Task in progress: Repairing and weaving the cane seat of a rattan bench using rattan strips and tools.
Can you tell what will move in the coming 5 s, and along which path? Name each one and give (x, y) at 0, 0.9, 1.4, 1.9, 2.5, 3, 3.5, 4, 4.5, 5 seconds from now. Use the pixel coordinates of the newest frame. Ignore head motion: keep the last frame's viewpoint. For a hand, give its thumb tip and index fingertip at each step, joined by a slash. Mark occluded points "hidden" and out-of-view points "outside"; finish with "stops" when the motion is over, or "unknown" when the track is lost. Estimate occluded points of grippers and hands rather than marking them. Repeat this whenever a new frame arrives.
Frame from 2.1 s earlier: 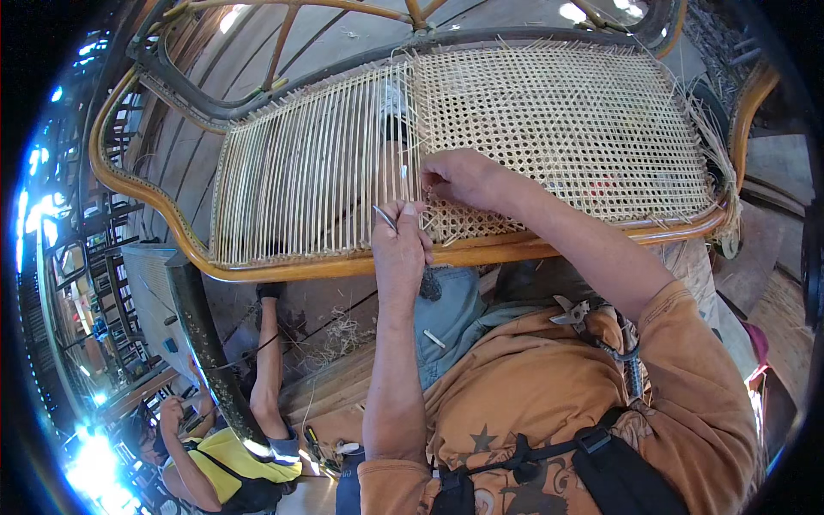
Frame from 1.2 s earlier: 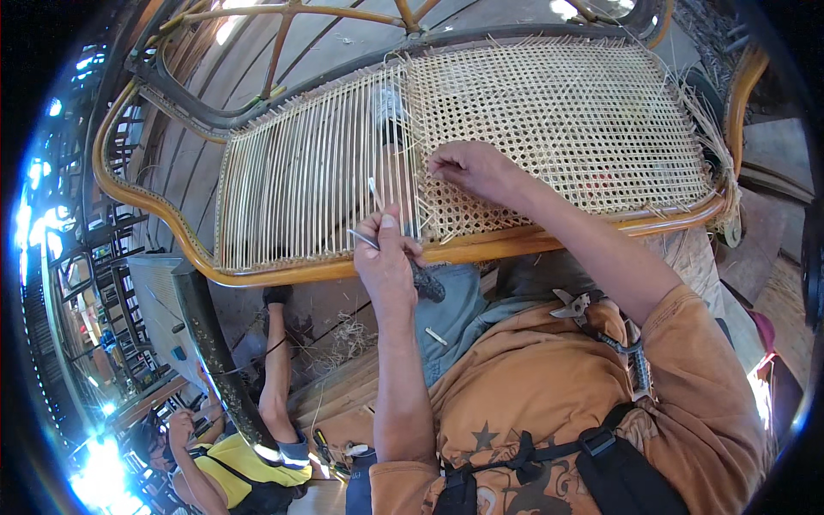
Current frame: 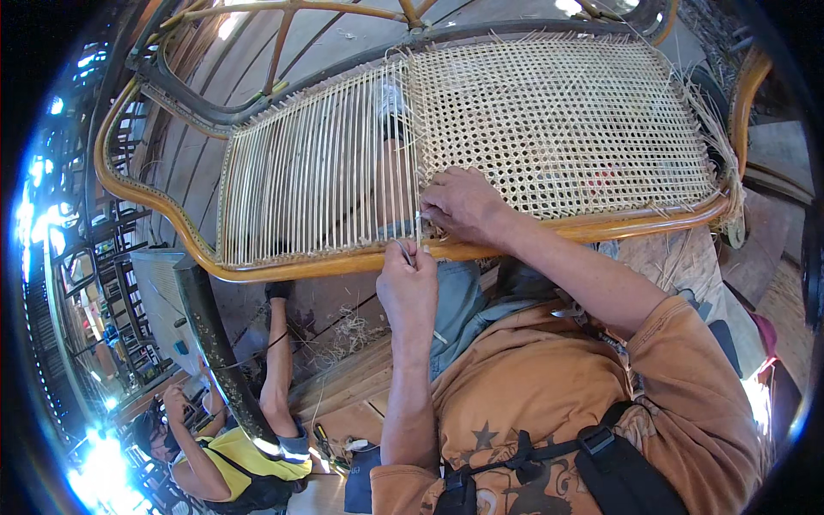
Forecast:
small knife with dark wrapped handle: (411, 263) (398, 244) (408, 260) (406, 243) (408, 241) (414, 267) (388, 296) (390, 292) (387, 297) (385, 299)
thin stick with white tip: (418, 233) (401, 184) (414, 201) (418, 193) (420, 200) (403, 204) (359, 242) (366, 238) (360, 248) (358, 251)
left hand: (421, 250)/(414, 254) (406, 202)/(411, 209) (418, 224)/(425, 232) (412, 218)/(407, 220) (418, 219)/(413, 224) (416, 221)/(408, 228) (377, 250)/(372, 260) (382, 249)/(376, 257) (377, 256)/(371, 264) (374, 259)/(370, 266)
right hand: (430, 212)/(432, 207) (437, 217)/(438, 209) (446, 204)/(446, 200) (439, 209)/(434, 203) (439, 214)/(431, 209) (434, 219)/(430, 217) (439, 201)/(428, 198) (449, 214)/(432, 212) (449, 215)/(435, 214) (458, 222)/(436, 221)

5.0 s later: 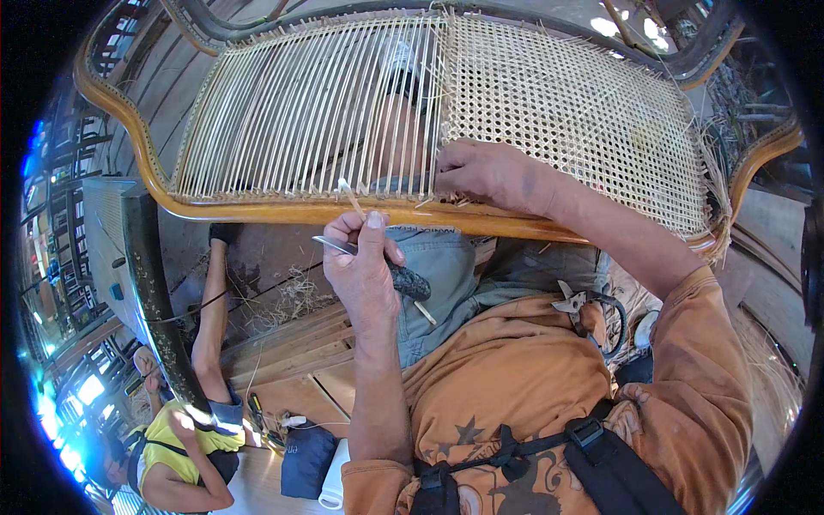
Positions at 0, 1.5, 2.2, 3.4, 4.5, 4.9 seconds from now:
small knife with dark wrapped handle: (375, 264) (362, 255) (363, 250) (364, 237) stops
thin stick with white tip: (353, 201) (343, 188) (351, 181) (359, 166) (364, 162) (366, 160)
left hand: (371, 214)/(363, 221) (364, 205)/(358, 210) (368, 200)/(363, 204) (374, 187)/(372, 194) unknown
right hand: (466, 194)/(443, 187) (458, 187)/(450, 186) (448, 159)/(447, 155) (461, 190)/(473, 190) (460, 173)/(464, 171) (464, 185)/(471, 183)

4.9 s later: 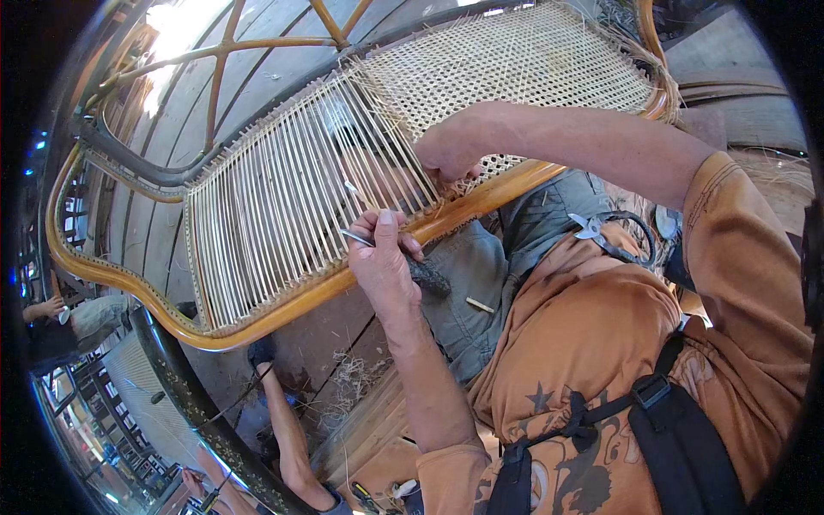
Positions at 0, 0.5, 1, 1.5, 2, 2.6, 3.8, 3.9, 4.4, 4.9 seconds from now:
small knife with dark wrapped handle: (398, 260) (395, 263) (406, 255) (411, 253) (438, 245) (398, 220) (386, 240) (386, 242) (382, 245) (380, 247)
thin stick with white tip: (362, 198) (358, 204) (375, 192) (383, 193) (430, 183) (408, 188) (394, 192) (390, 192) (382, 197) (378, 199)
left hand: (382, 211)/(385, 219) (378, 213)/(379, 220) (393, 204)/(397, 206) (404, 204)/(404, 204) (452, 205)/(446, 207) (406, 210)/(403, 216) (397, 220)/(397, 221) (395, 220)/(395, 221) (391, 225)/(391, 225) (386, 226)/(386, 227)
right hand: (451, 183)/(456, 179) (446, 171)/(457, 172) (455, 152)/(458, 153) (443, 141)/(448, 141) (469, 187)/(462, 186) (430, 178)/(431, 174) (451, 157)/(444, 146) (453, 155)/(445, 144) (441, 162)/(436, 153) (444, 158)/(439, 154)

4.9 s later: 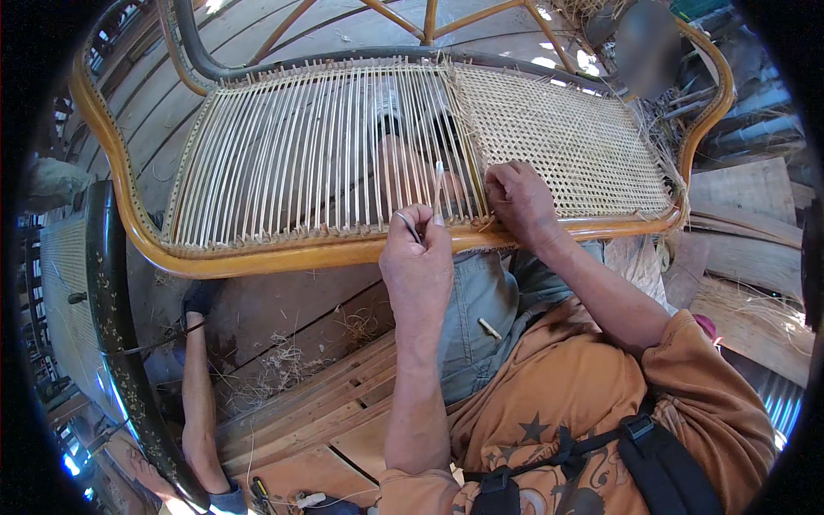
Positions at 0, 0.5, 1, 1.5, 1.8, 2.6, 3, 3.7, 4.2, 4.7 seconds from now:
small knife with dark wrapped handle: (416, 236) (414, 236) (401, 252) (409, 251) (405, 253) (441, 229) (454, 223) (446, 214) (454, 220) (434, 242)
thin stick with white tip: (438, 189) (437, 189) (422, 195) (430, 195) (428, 197) (458, 196) (476, 196) (467, 193) (472, 199) (453, 212)
left hand: (434, 219)/(431, 219) (433, 219)/(432, 220) (421, 226)/(421, 225) (430, 225)/(428, 225) (428, 228)/(426, 228) (454, 220)/(447, 223) (466, 221)/(455, 222) (461, 214)/(446, 217) (467, 220)/(451, 224) (447, 238)/(439, 239)
right hand: (495, 184)/(493, 179) (495, 187)/(492, 185) (495, 183)/(487, 176) (494, 178)/(495, 174) (500, 169)/(501, 170) (483, 195)/(483, 190) stops

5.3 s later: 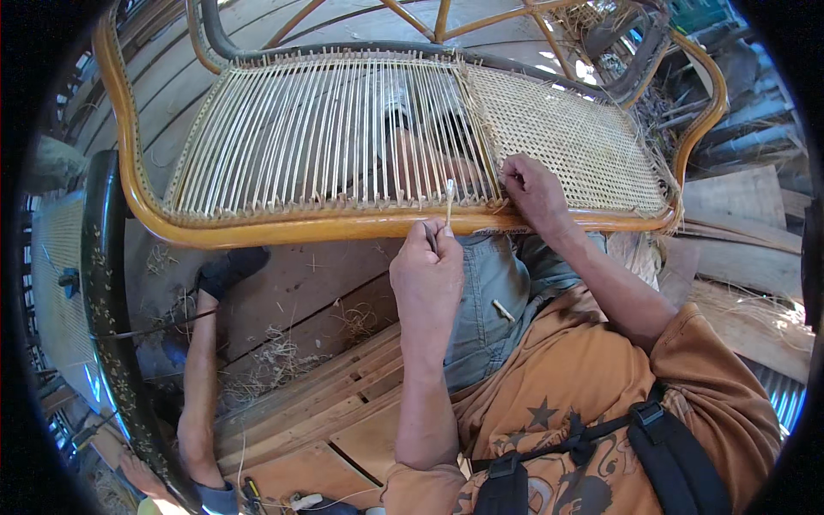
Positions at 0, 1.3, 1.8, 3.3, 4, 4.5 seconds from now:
small knife with dark wrapped handle: (431, 242) (427, 256) (423, 258) (651, 261) (594, 267) (568, 255)
thin stick with white tip: (449, 203) (444, 210) (441, 214) (661, 248) (638, 254) hidden
left hand: (445, 233)/(440, 233) (437, 241)/(437, 240) (437, 243)/(438, 242) (656, 261)/(655, 246) (601, 249)/(595, 258) (577, 252)/(566, 243)
right hand: (510, 180)/(508, 172) (514, 171)/(510, 162) (518, 180)/(510, 171) (660, 254)/(651, 248) (636, 258)/(635, 258) (600, 302)/(596, 297)

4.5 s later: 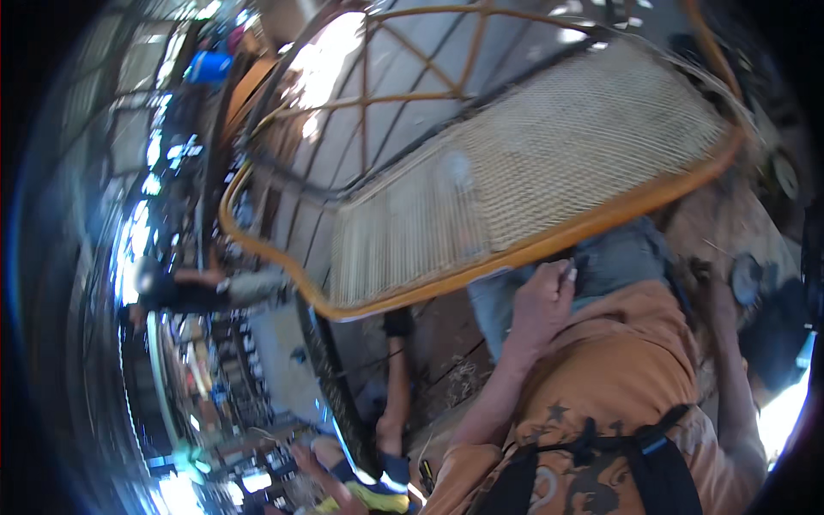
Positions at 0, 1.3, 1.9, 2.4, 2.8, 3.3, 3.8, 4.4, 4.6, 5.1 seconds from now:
small knife with dark wrapped handle: (565, 278) (536, 279) (539, 274) (537, 273) (480, 254) (492, 231) (496, 232) (493, 229) stops
small metal hammer: hidden (520, 218) (516, 217) (529, 230) (525, 222) (536, 213) (542, 210) (529, 234) stops
left hand: (570, 273)/(567, 265) (540, 278)/(534, 272) (540, 273)/(533, 272) (541, 274)/(532, 273) (486, 259)/(480, 253) (493, 241)/(486, 240) (497, 238)/(491, 238) (499, 240)/(497, 240) stops
right hand: (698, 283)/(699, 275) (549, 220)/(571, 211) (550, 228)/(576, 221) (561, 240)/(585, 232) (559, 232)/(583, 229) (568, 229)/(595, 233) (572, 231)/(599, 235) (563, 242)/(587, 235) stops

